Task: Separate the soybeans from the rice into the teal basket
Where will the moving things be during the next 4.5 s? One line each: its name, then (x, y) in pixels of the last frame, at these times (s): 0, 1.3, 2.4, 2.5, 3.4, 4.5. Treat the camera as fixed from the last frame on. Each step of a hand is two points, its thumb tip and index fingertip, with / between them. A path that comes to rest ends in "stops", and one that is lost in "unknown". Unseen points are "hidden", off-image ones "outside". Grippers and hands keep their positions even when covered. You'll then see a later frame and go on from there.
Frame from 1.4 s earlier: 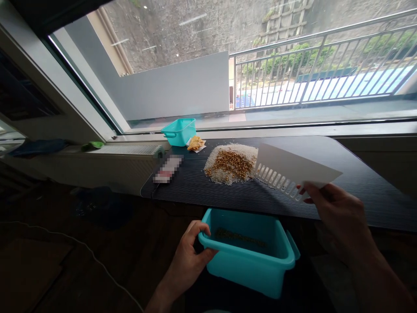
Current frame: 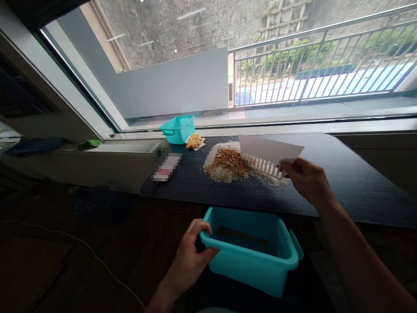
left hand: (222, 238)/(211, 239) (220, 239)/(212, 239) (219, 239)/(208, 238) (219, 238)/(209, 238) (216, 238)/(205, 237) (181, 234)/(176, 232)

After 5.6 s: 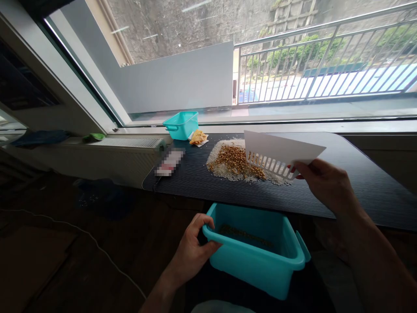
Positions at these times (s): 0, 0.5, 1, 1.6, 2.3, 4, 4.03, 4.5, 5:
left hand: (223, 235)/(211, 234) (223, 236)/(212, 234) (224, 236)/(211, 235) (233, 238)/(221, 236) (229, 235)/(219, 235) (215, 233)/(203, 233) (215, 233)/(203, 233) (212, 233)/(204, 233) (221, 237)/(210, 235)
right hand: (289, 162)/(291, 167) (311, 175)/(314, 181) (320, 185)/(325, 192) (349, 207)/(361, 210) (318, 187)/(323, 195) (285, 177)/(287, 186) (285, 178)/(287, 187) (283, 183)/(283, 189) (308, 190)/(313, 197)

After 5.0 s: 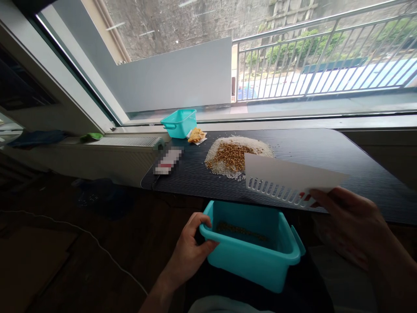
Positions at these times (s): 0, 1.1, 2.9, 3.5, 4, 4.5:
left hand: (220, 234)/(209, 232) (231, 233)/(220, 233) (226, 235)/(213, 233) (218, 232)/(207, 231) (218, 231)/(209, 232) (220, 231)/(210, 232)
right hand: (306, 186)/(311, 192) (311, 174)/(317, 184) unknown

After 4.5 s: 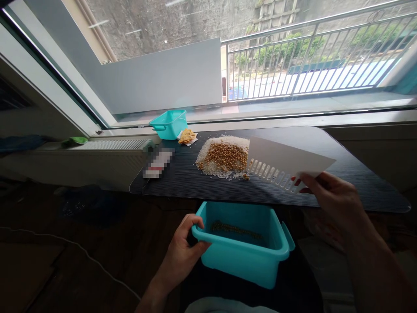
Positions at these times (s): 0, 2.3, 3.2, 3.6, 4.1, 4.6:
right hand: (291, 172)/(294, 177) (275, 178)/(279, 179) (287, 168)/(290, 171) (286, 166)/(290, 169) (283, 166)/(284, 167) (279, 166)/(281, 168)

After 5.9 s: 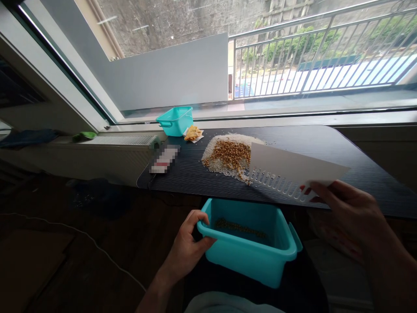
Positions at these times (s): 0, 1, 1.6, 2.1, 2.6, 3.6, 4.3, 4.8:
right hand: (301, 182)/(306, 187) (293, 183)/(296, 185) (294, 178)/(297, 184) (286, 186)/(279, 184) (295, 175)/(295, 180) (288, 176)/(285, 178) (288, 177)/(283, 178) unknown

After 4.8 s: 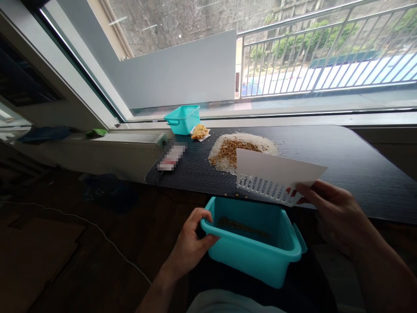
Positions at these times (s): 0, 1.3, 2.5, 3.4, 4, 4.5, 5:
left hand: (221, 229)/(209, 226) (218, 225)/(206, 226) (226, 229)/(215, 227) (230, 229)/(217, 227) (244, 234)/(231, 229) (241, 234)/(228, 229) (226, 229)/(214, 228)

